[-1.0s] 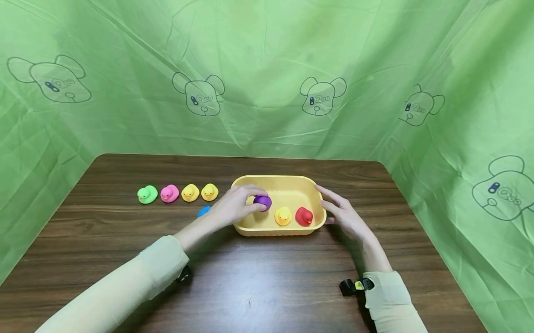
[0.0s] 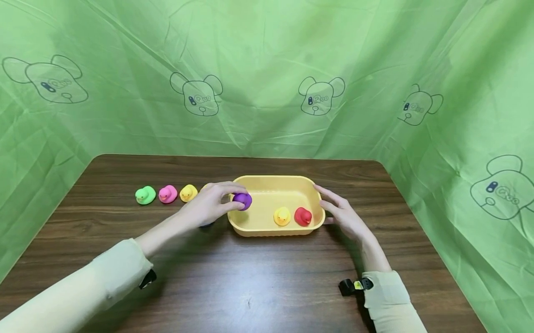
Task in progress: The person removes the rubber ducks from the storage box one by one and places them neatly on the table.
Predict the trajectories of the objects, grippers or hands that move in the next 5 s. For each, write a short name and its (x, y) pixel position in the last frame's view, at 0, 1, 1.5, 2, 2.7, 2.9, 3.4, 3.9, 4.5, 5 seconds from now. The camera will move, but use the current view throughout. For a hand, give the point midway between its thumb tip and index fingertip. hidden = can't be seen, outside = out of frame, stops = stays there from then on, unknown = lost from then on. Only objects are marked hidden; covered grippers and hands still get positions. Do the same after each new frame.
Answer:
purple rubber duck: (243, 201) (212, 201) (198, 204) (190, 209) (185, 215) stops
left hand: (244, 201) (212, 202) (199, 204) (187, 208) (182, 213) (182, 214) (182, 215) (184, 214) (183, 210) (190, 202)

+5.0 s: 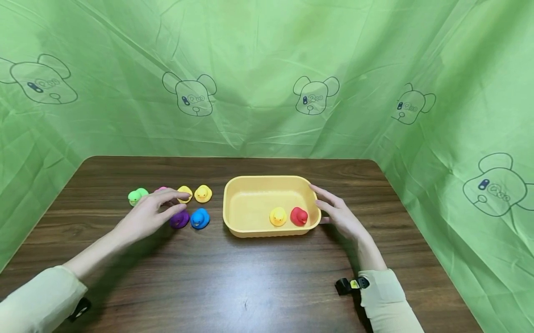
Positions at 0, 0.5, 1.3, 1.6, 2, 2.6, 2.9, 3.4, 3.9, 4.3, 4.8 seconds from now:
left hand: (184, 203) (204, 197) (242, 197) (254, 198) (268, 197) (279, 195) (282, 196) (283, 206) (283, 214) (281, 218) (281, 219)

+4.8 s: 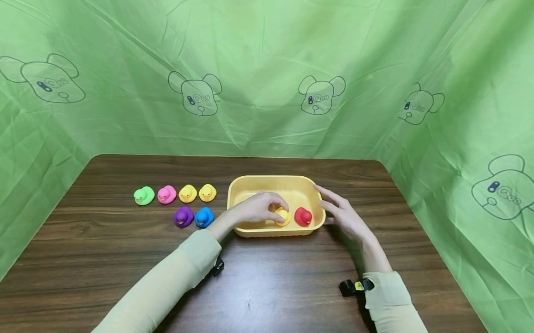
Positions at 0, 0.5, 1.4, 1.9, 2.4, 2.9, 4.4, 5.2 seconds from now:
yellow rubber duck: (282, 216) (283, 214) (282, 203) (269, 199) (253, 199) (238, 199) (184, 205) (165, 208)
left hand: (285, 219) (286, 214) (284, 202) (271, 201) (255, 200) (239, 200) (182, 205) (162, 206)

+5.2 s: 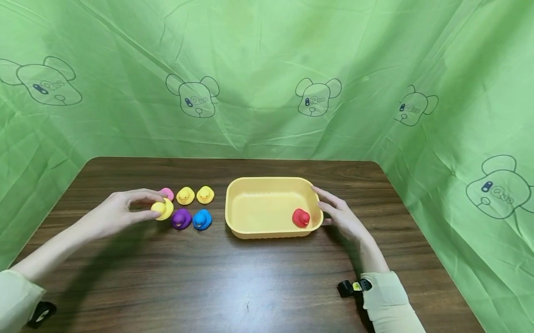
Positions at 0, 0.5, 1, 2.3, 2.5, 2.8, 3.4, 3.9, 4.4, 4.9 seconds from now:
left hand: (160, 208) (156, 215) (156, 217) (157, 218) (157, 214) (159, 206) (183, 196) (212, 191) (236, 191) (264, 193)

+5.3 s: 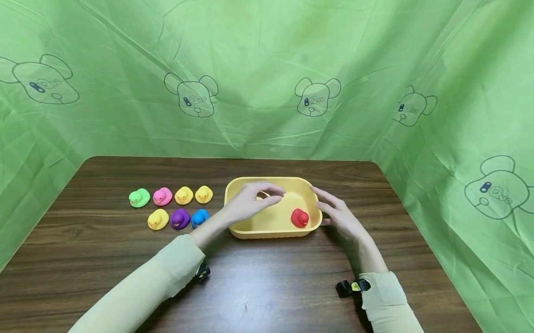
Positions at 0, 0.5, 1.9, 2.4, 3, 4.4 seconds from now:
red rubber duck: (300, 218) (300, 218) (300, 218) (300, 218) (299, 218) (285, 205)
left hand: (281, 196) (298, 203) (305, 213) (306, 218) (304, 221) (288, 206)

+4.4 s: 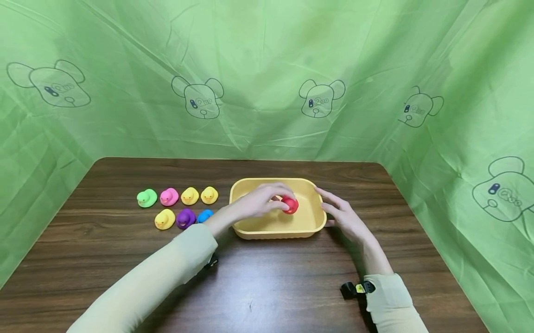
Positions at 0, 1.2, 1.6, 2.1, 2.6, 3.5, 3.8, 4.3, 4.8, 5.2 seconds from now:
red rubber duck: (290, 205) (251, 206) (235, 206) (209, 205) (180, 208) (149, 212) (144, 213) (139, 217) stops
left hand: (292, 207) (251, 206) (233, 206) (206, 206) (177, 206) (143, 211) (136, 213) (130, 216) (133, 219) (135, 220)

